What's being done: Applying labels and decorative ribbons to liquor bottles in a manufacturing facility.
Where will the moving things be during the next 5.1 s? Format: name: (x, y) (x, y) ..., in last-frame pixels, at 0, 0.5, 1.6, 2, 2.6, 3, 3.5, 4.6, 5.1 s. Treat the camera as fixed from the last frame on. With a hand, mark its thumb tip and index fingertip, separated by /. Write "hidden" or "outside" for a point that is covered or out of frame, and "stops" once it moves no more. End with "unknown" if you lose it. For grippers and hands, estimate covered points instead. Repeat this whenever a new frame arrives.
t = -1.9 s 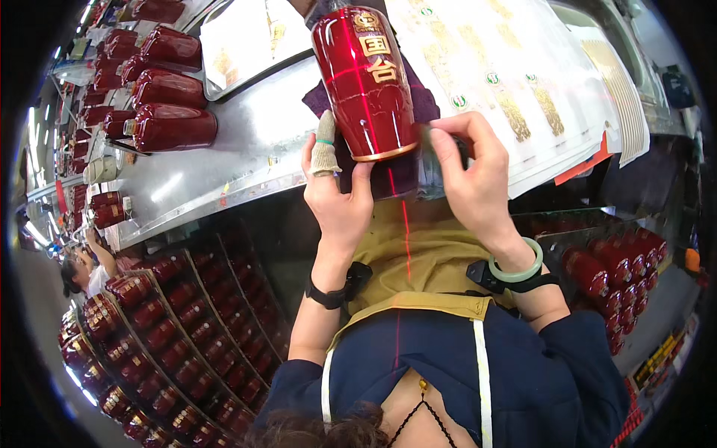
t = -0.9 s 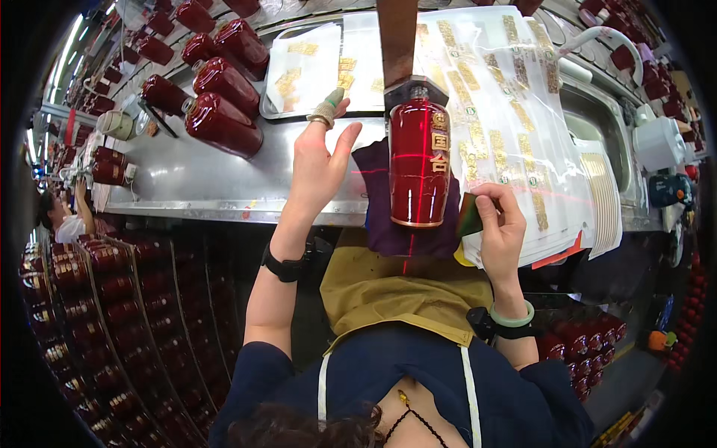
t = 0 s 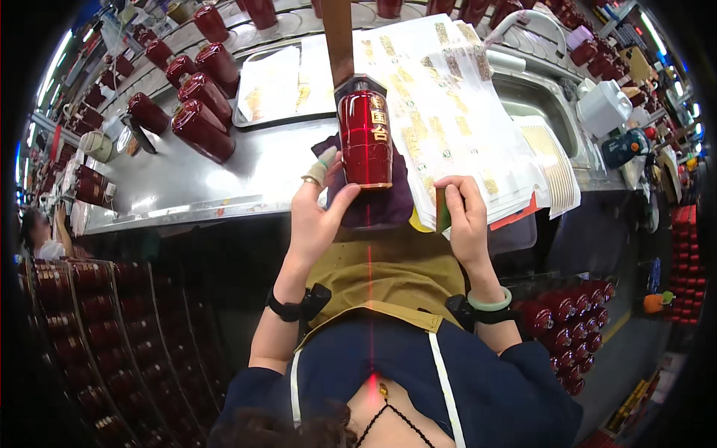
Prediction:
dark green scraper card: (444, 208) hidden hidden hidden hidden (463, 145) (447, 178) (418, 195) (418, 194)
gold band label with green round emblem: (482, 159) (482, 159) (482, 159) (478, 152) (480, 104) (409, 120) (363, 160) (371, 164) (371, 165)
left hand: (351, 186)/(334, 151) (363, 204)/(340, 157) (353, 205)/(347, 169) (344, 206)/(338, 169) (363, 196)/(341, 150) (357, 176)/(332, 131) (326, 172)/(331, 151) (337, 163)/(336, 156) (339, 164)/(337, 154)
right hand: (449, 186)/(438, 186) (485, 128)/(483, 127) (510, 96)/(508, 99) (487, 128)/(491, 96) (487, 97)/(500, 107) (423, 110)/(423, 124) (412, 144)/(416, 157) (393, 168)/(396, 159) (393, 167)/(393, 160)

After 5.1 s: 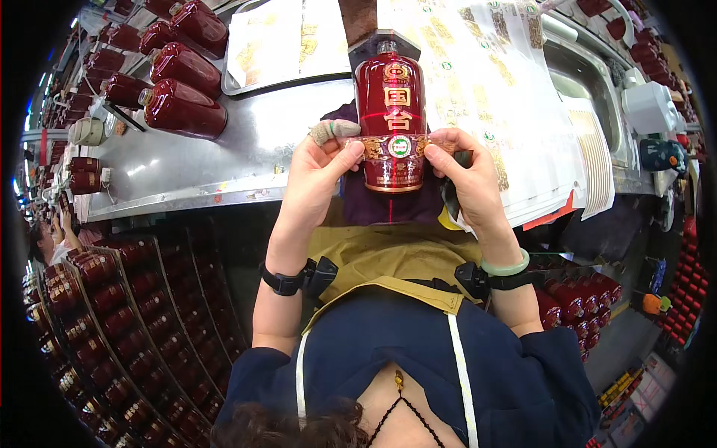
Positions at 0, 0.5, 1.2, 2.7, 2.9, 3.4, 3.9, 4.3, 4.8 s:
dark green scraper card: (454, 187) (453, 187) (453, 190) (453, 188) (452, 189) (451, 171) (449, 155) (452, 146) (456, 142)
right hand: (425, 150)/(425, 139) (426, 149)/(425, 139) (426, 148)/(425, 138) (425, 150)/(425, 138) (425, 150)/(425, 139) (437, 147)/(447, 131) (454, 141)/(448, 125) (414, 143)/(431, 126) (413, 145)/(435, 120)

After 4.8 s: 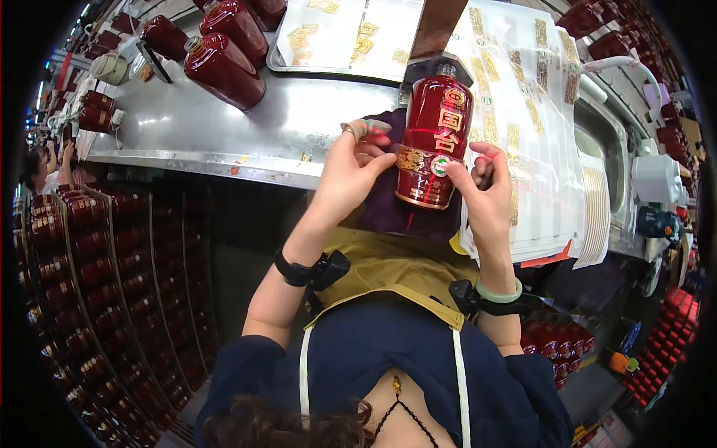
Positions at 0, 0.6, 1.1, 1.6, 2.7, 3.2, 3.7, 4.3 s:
dark green scraper card: (484, 174) (478, 186) (457, 190) (461, 187) (467, 174) (473, 185) (478, 175) (467, 180)
gold band label with green round emblem: (437, 165) (439, 161) (435, 163) (428, 162) (422, 166) (424, 165) (421, 163) (432, 165)
left hand: (391, 155)/(383, 130) (423, 237)/(401, 151) (413, 169)/(399, 122) (417, 200)/(409, 137) (406, 193)/(410, 147) (423, 212)/(434, 160) (415, 191)/(395, 122) (421, 203)/(412, 126)
right hand: (445, 167)/(468, 148) (424, 202)/(470, 137) (419, 204)/(467, 138) (476, 166)/(471, 152) (445, 160)/(451, 155) (479, 162)/(473, 152) (478, 164)/(483, 152) (477, 167)/(478, 157)

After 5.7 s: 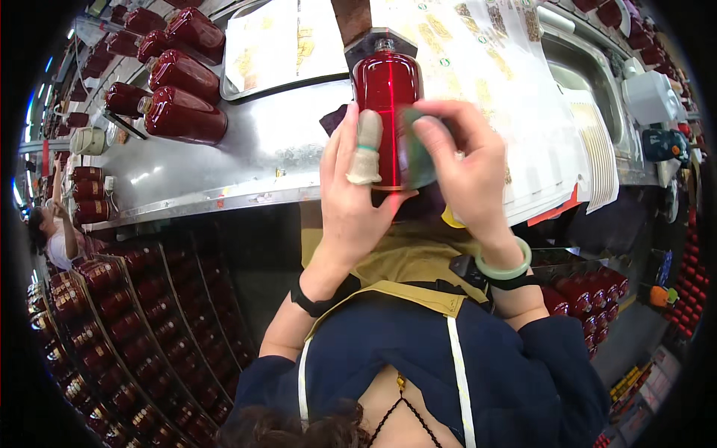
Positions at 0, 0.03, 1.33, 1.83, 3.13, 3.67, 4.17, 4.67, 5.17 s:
dark green scraper card: (417, 148) (437, 135) (379, 128) (421, 50) (456, 133) (437, 140) (466, 124) (472, 123) (455, 111)
gold band label with green round emblem: (405, 145) (406, 145) (383, 149) (395, 145) stops
left hand: (399, 182)/(380, 120) (401, 182)/(381, 120) (394, 181)/(340, 113) (395, 177)/(354, 113) (381, 183)/(376, 160) (385, 170)/(358, 123) (397, 199)/(392, 160) (396, 184)/(375, 139) (418, 185)/(420, 149)
right hand: (422, 126)/(423, 111) (438, 119)/(437, 103) (401, 138)/(396, 127) (417, 64)/(417, 48) (457, 124)/(463, 111) (444, 126)/(452, 109) (473, 110)/(476, 95) (477, 117)/(484, 89) (463, 108)/(467, 86)

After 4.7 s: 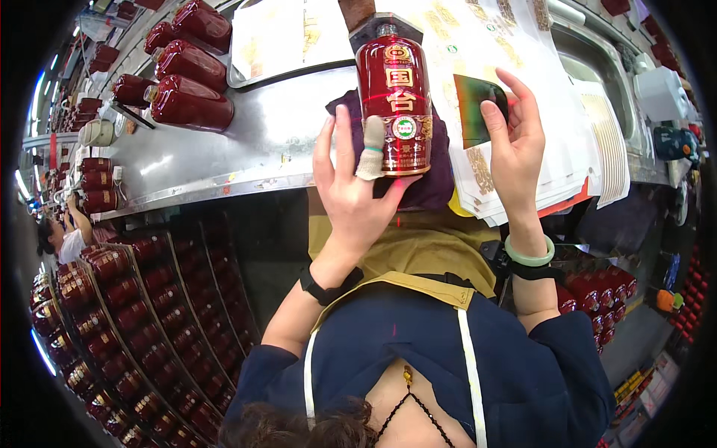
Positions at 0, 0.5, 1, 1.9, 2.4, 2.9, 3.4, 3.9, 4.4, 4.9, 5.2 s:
dark green scraper card: (478, 110) (461, 96) (394, 131) (398, 125) (413, 95) (498, 62) (407, 169) (427, 126) (410, 145) (422, 125) (417, 126)
gold band label with green round emblem: (403, 128) (404, 129) (382, 130) (386, 131) (394, 130) (395, 130) (392, 131) (387, 133) (388, 130) (386, 130) (398, 130)
left hand: (403, 171)/(381, 124) (424, 172)/(426, 135) (403, 172)/(359, 109) (404, 164)/(369, 107) (393, 167)/(361, 111) (405, 171)/(403, 115) (397, 170)/(358, 108) (397, 163)/(348, 104) (394, 160)/(351, 101) (396, 159)/(355, 107) (400, 164)/(362, 110)
right hand: (484, 104)/(491, 76) (469, 94)/(472, 72) (426, 144)/(407, 134) (429, 144)/(417, 135) (428, 109)/(421, 100) (498, 63)/(506, 49) (432, 167)/(422, 162) (442, 134)/(441, 124) (429, 162)/(425, 152) (431, 144)/(427, 131) (434, 145)/(426, 134)

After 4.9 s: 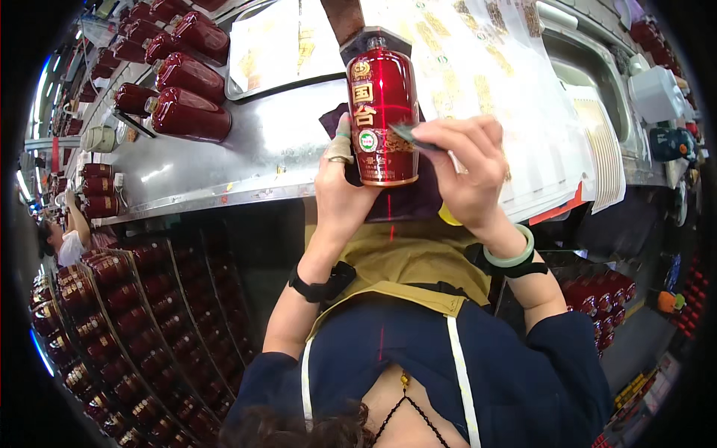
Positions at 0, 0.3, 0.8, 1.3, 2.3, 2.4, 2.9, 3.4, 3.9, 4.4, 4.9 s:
dark green scraper card: (410, 136) (405, 137) (411, 140) (393, 174) (441, 73) (453, 86) (417, 200) (416, 200) (469, 117) (440, 105) (441, 103)
gold band label with green round emblem: (378, 141) (389, 141) (384, 142) (392, 142) (407, 138) (412, 139) (412, 141) (363, 144) hidden hidden hidden
small square gold label: hidden hidden hidden hidden (300, 33) (300, 33) (300, 33) (300, 33) (387, 105) stops
left hand: (388, 169)/(347, 119) (392, 174)/(354, 122) (386, 177)/(347, 120) (385, 177)/(366, 138) (403, 181)/(373, 121) (413, 193)/(391, 125) (342, 77)/(339, 74) (315, 70)/(321, 57) (391, 131)/(380, 89) (386, 107)/(368, 81) (369, 96)/(361, 74)
right hand: (420, 154)/(414, 142) (423, 155)/(413, 145) (424, 163)/(414, 151) (423, 173)/(411, 165) (443, 70)/(443, 53) (466, 76)/(460, 58) (386, 203)/(387, 161) (407, 185)/(391, 156) (435, 108)/(437, 89) (396, 100)/(412, 68) (397, 94)/(412, 69)

